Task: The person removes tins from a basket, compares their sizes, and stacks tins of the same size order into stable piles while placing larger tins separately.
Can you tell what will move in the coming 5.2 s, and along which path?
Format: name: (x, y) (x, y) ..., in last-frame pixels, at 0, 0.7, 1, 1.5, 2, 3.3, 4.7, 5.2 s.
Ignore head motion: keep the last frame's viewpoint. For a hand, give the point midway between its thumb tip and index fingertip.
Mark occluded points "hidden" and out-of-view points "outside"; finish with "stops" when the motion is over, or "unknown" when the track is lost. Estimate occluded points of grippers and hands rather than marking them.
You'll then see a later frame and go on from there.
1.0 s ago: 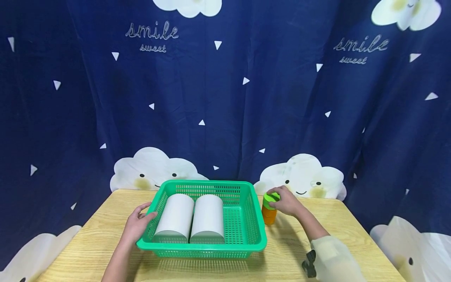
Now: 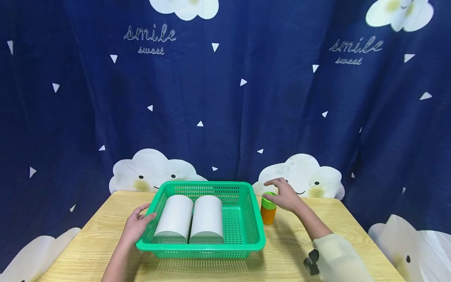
right hand: (266, 190) (253, 192) (246, 195) (232, 201) (223, 203) (212, 204) (215, 206) (217, 200)

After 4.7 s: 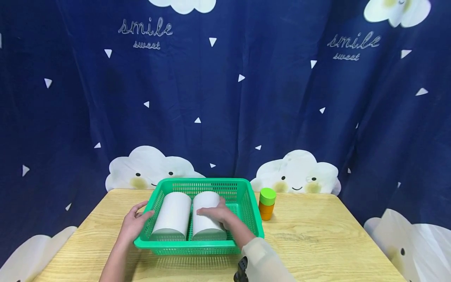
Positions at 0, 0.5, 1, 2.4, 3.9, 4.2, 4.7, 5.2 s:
white cylindrical tin: (209, 215) (211, 212) (214, 207) (235, 202) (269, 199) (277, 199) (291, 197) (300, 197)
right hand: (213, 203) (216, 197) (220, 190) (238, 184) (275, 182) (283, 182) (298, 181) (307, 181)

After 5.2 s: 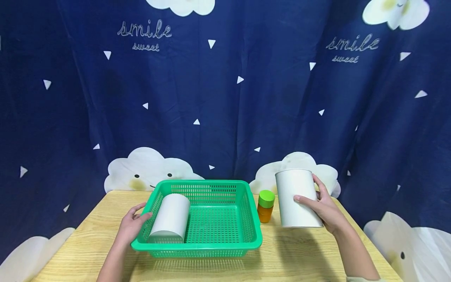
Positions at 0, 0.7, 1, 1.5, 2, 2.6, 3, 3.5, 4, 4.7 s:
white cylindrical tin: (298, 199) (305, 201) (307, 203) (308, 205) (308, 205) (303, 208) (301, 208) stops
right hand: (306, 183) (315, 189) (316, 191) (317, 194) (316, 196) (309, 199) (308, 201) (307, 202) stops

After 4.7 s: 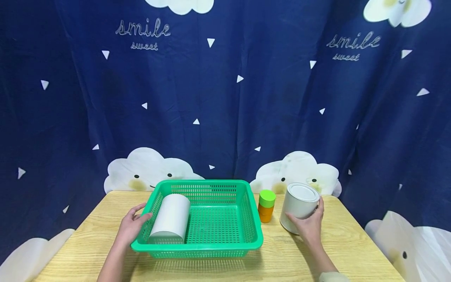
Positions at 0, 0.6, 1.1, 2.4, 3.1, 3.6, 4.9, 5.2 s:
right hand: (306, 204) (302, 204) (300, 202) (298, 200) (301, 201) (305, 203) (277, 190) (264, 189)

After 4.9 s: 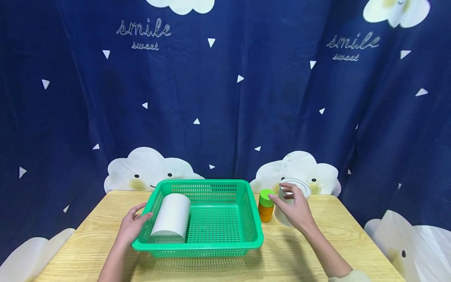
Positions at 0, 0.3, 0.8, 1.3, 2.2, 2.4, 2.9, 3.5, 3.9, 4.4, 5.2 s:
right hand: (277, 189) (264, 188) (248, 188) (235, 192) (213, 196) (209, 198) (200, 201) (194, 204) (191, 205) (189, 204) (181, 208)

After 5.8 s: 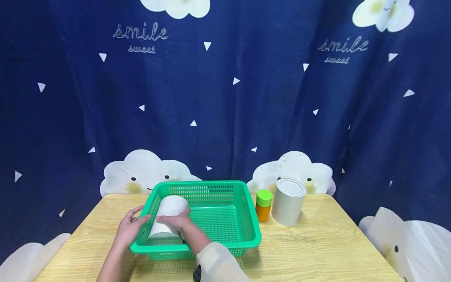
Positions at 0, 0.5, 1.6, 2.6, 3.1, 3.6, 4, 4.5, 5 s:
white cylindrical tin: (168, 219) (174, 215) (192, 205) (204, 199) (212, 199) (225, 201) (235, 203) (245, 202) (258, 200)
right hand: (176, 213) (180, 208) (198, 195) (211, 188) (218, 188) (231, 189) (241, 190) (253, 190) (265, 190)

